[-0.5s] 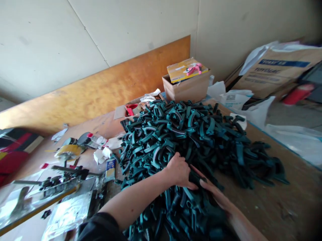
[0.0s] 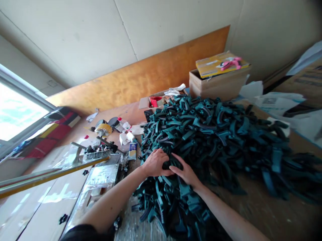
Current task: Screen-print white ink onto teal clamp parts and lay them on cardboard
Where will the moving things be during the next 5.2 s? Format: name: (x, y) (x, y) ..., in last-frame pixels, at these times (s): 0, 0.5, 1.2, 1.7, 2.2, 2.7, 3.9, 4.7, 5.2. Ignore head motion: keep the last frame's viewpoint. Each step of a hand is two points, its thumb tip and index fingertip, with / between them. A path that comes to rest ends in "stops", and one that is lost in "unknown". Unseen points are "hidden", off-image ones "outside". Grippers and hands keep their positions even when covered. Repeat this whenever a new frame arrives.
bunch of teal clamp parts: (169, 177) (155, 185) (165, 191) (164, 192) (164, 176) stops
left hand: (172, 173)/(167, 165) (146, 178)/(147, 164) outside/(200, 223) (167, 206)/(164, 189) (159, 217)/(166, 191) (158, 236)/(147, 218) (148, 185)/(144, 178) outside/(160, 213) (163, 230)/(164, 202)
right hand: (171, 168)/(171, 154) (157, 187)/(158, 160) (204, 221)/(193, 205) (172, 187)/(159, 177) (204, 180)/(203, 168) (205, 182)/(209, 167) (163, 172)/(162, 153) (206, 227)/(194, 204) (203, 200)/(199, 184)

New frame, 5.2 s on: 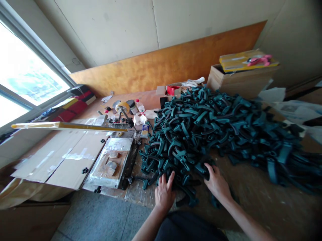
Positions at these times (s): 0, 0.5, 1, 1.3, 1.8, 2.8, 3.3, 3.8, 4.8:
left hand: (169, 192)/(172, 172) (166, 169)/(166, 153) (166, 137)/(157, 124) (173, 169)/(172, 154) (189, 206)/(191, 188) (178, 205)/(182, 197) (172, 167)/(174, 163) (170, 126)/(165, 120) (148, 181)/(145, 174)
right hand: (207, 176)/(205, 164) (196, 150)/(194, 145) (193, 142)/(192, 136) (218, 188)/(215, 171) (213, 183)/(209, 176) (192, 159)/(192, 152) (195, 191)/(198, 183) (191, 186)/(196, 178) (182, 195)/(185, 183)

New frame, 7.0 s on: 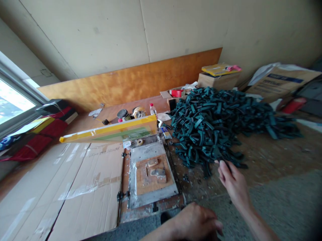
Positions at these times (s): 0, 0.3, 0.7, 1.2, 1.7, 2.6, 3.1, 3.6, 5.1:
yellow-edged screen printing frame: (118, 132) (118, 132) (118, 132) (118, 132) (118, 132) (118, 132) (140, 133) (142, 144) (147, 172)
small ink squeegee: hidden hidden hidden hidden hidden hidden (126, 128) (126, 128) (146, 175)
teal clamp part: (225, 165) (206, 176) (226, 185) (209, 181) (222, 160) (147, 168) (152, 168) stops
left hand: (216, 211)/(220, 221) (199, 166)/(196, 148) (186, 150)/(186, 147) (180, 148)/(184, 149) (217, 221)/(211, 192) (110, 175)/(116, 171) (83, 148)/(100, 147) (87, 156)/(100, 149) (121, 184)/(122, 177)
right hand: (218, 163)/(215, 164) (207, 174)/(202, 187) (224, 182)/(216, 194) (213, 184)/(211, 190) (214, 159)/(213, 161) (147, 172)/(145, 163) (155, 165)/(159, 154) (145, 197)/(141, 188) (152, 173)/(151, 177)

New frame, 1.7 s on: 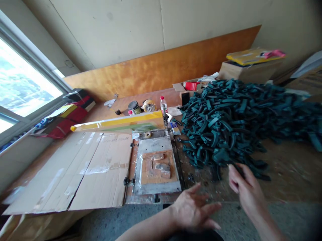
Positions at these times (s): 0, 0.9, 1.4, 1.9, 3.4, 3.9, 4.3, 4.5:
yellow-edged screen printing frame: (127, 125) (127, 125) (146, 128) (147, 139) (152, 165) (151, 165) (147, 140) (146, 121)
small ink squeegee: hidden hidden (134, 122) (134, 122) (140, 170) (133, 154) (136, 126) (136, 126)
teal clamp part: (237, 170) (152, 162) (157, 162) stops
left hand: (221, 233)/(219, 201) (118, 164)/(123, 160) (94, 137)/(109, 137) (97, 145)/(109, 139) (128, 172)/(129, 166) (125, 171)/(126, 165) (96, 145)/(110, 142) (98, 138)/(111, 134)
right hand: (228, 167)/(227, 168) (152, 166)/(151, 157) (160, 160)/(166, 150) (148, 188)/(145, 180) (157, 168)/(155, 172) (149, 157)/(144, 152) (164, 138)/(168, 138) (162, 159)/(165, 160)

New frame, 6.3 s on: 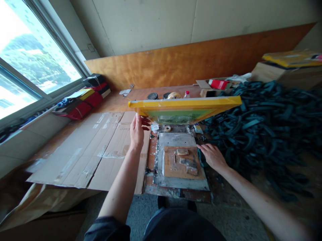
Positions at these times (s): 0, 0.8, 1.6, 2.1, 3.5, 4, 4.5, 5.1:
yellow-edged screen printing frame: (181, 110) (183, 111) (184, 123) (176, 159) (184, 111) (180, 111) (180, 111) (178, 159)
small ink squeegee: (177, 114) (177, 114) (177, 114) (176, 139) hidden hidden hidden (177, 134)
teal clamp part: (202, 157) (182, 157) (182, 156) hidden (181, 155) (139, 157) (124, 165) (124, 165)
teal clamp part: hidden hidden hidden hidden hidden (198, 159) (190, 154) hidden
left hand: (138, 114)/(147, 119) (139, 115)/(147, 120) (138, 123)/(146, 125) (154, 160)/(151, 153) (138, 115)/(146, 118) (137, 159)/(140, 166) (134, 147)/(133, 151) (151, 154)/(151, 151)
right hand: (204, 153)/(195, 148) (197, 160)/(189, 153) (195, 159)/(190, 158) (178, 143)/(178, 139) (187, 154)/(191, 153) (198, 158)/(193, 157) (199, 156)/(189, 150) (197, 138)/(195, 132)

